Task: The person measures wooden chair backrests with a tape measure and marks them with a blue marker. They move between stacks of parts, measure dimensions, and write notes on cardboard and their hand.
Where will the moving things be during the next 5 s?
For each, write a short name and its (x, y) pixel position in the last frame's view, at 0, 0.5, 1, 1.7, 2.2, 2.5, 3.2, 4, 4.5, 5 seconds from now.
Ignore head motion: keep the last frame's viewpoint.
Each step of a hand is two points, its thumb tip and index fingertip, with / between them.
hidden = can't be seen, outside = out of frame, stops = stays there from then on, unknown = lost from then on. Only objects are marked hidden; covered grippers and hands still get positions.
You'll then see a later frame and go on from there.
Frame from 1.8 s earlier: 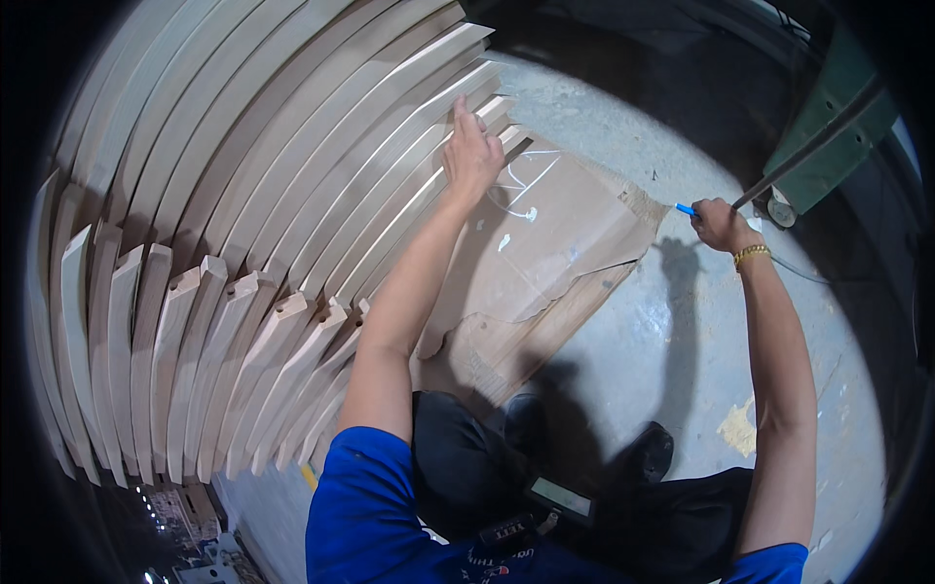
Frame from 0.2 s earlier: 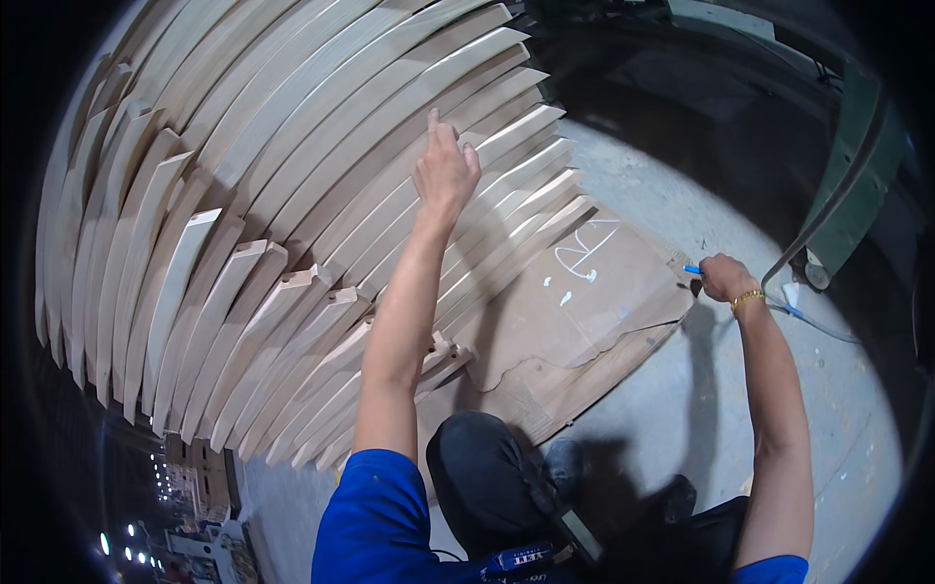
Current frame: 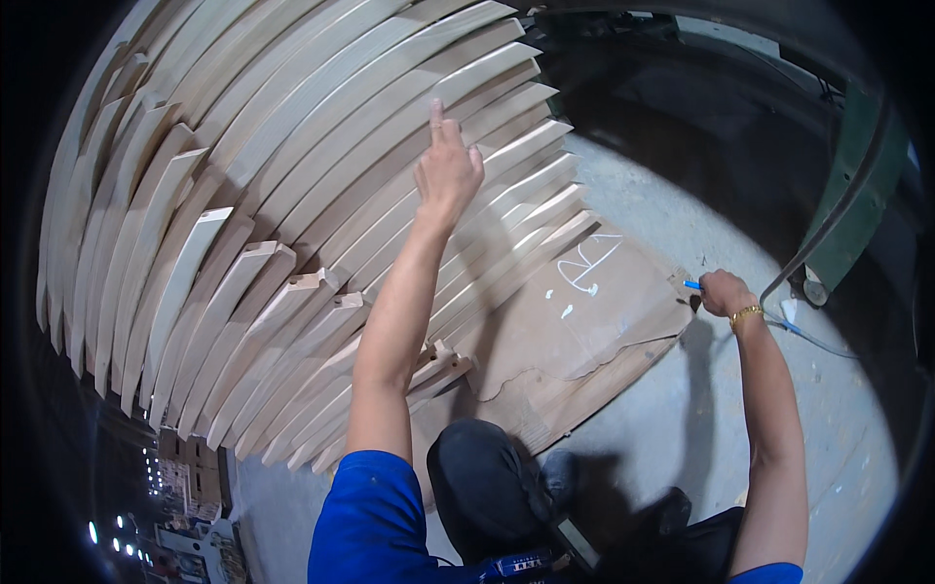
blue and white marker pen: (694, 286) (697, 286) (703, 288) (695, 286) (690, 281) (691, 283) (694, 290) (691, 290) (550, 339) (100, 423)
left hand: (473, 149)/(457, 130) (447, 132)/(433, 108) (417, 90)/(387, 63) (375, 36)/(337, 31) outside/(294, 8) outside/(291, 5) outside outside unknown
right hand: (707, 293)/(709, 293) (709, 294)/(711, 295) (711, 294)/(712, 295) (704, 294)/(706, 294) (700, 294)/(703, 290) (700, 294)/(702, 291) (702, 299)/(704, 297) (694, 301)/(699, 296) (767, 483)/(764, 490) unknown

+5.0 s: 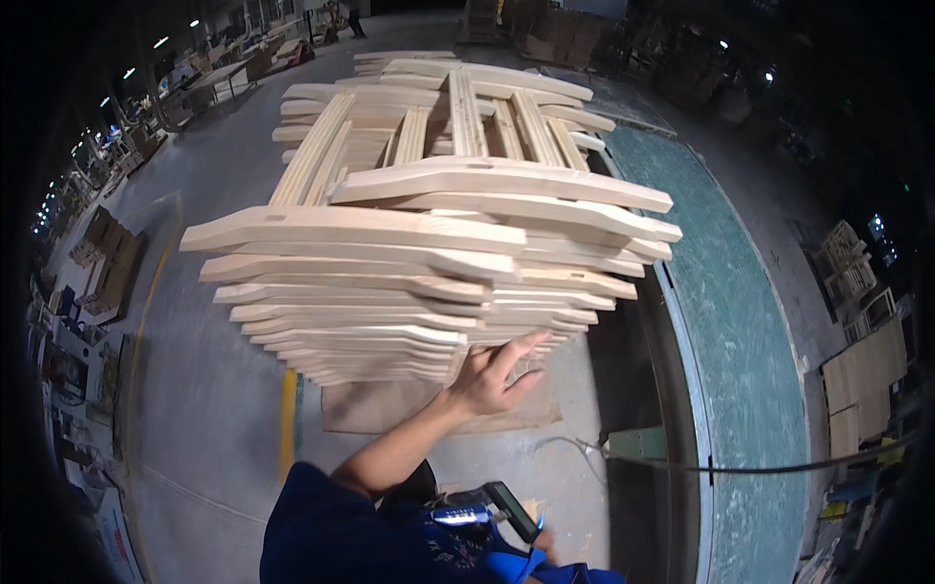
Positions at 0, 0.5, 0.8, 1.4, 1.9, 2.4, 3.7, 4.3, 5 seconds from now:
blue and white marker pen: (406, 432) (161, 420) (114, 422) (89, 347) (98, 278) (140, 215) (364, 250) (404, 260) (404, 260)
left hand: (526, 364)/(522, 345) (102, 412)/(118, 353) (80, 450)/(78, 393) (62, 366)/(68, 327) (78, 282)/(90, 252) (124, 205)/(142, 189) (348, 207)/(348, 212) (419, 215)/(426, 206) (425, 202)/(431, 192)
right hand: (534, 510)/(530, 518) (158, 433)/(157, 422) (115, 443)/(107, 431) (85, 361)/(83, 353) (96, 284)/(94, 279) (133, 213)/(134, 212) (371, 245)/(376, 247) (407, 257)/(415, 255) (406, 258)/(415, 254)

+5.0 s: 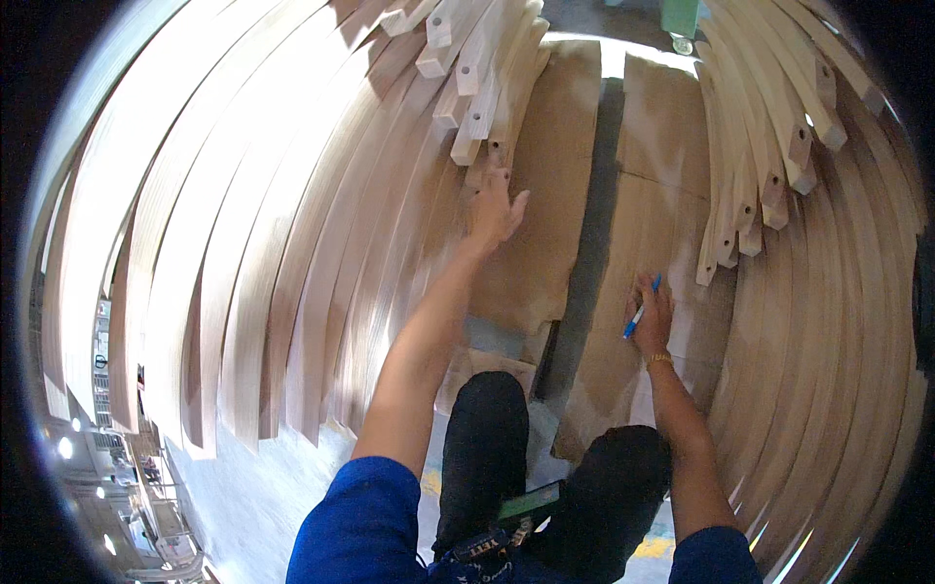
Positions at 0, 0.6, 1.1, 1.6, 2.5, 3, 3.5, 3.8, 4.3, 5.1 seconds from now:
blue and white marker pen: (641, 308) (643, 312) (643, 310) (642, 312) (646, 312) (633, 315) (627, 323) (647, 299) (570, 346) (570, 335)
left hand: (519, 186)/(495, 160) (511, 146)/(486, 131) (495, 105)/(476, 88) (478, 58)/(452, 41) outside outside outside unknown
right hand: (632, 300)/(641, 273) (635, 300)/(644, 275) (636, 302)/(645, 274) (637, 301)/(646, 274) (648, 289)/(651, 281) (644, 279)/(644, 285) (643, 287)/(649, 278) (637, 274)/(640, 266) (555, 345)/(562, 328) (555, 336)/(562, 325)

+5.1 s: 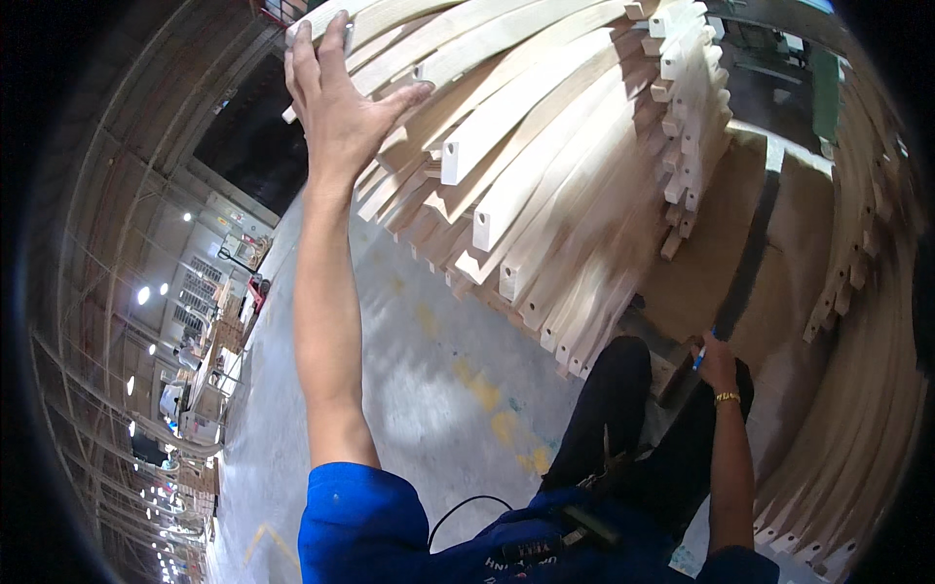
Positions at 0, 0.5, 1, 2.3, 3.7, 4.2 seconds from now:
left hand: (423, 86)/(341, 13) (408, 156)/(338, 80) (456, 195)/(355, 131) (489, 300)/(415, 277) (532, 344)/(488, 322) (552, 347)/(507, 329)

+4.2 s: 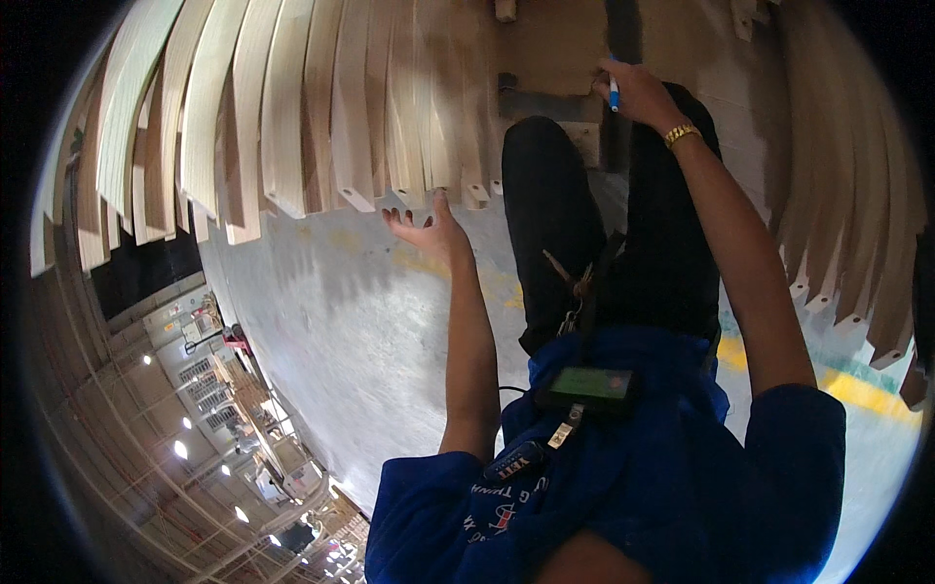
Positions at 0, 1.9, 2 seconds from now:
blue and white marker pen: (614, 89) (672, 168) (674, 180)
left hand: (440, 190)/(384, 207) (512, 180)/(510, 189) (512, 185)/(514, 196)
right hand: (599, 86)/(596, 70) (647, 151)/(649, 136) (659, 174)/(660, 158)

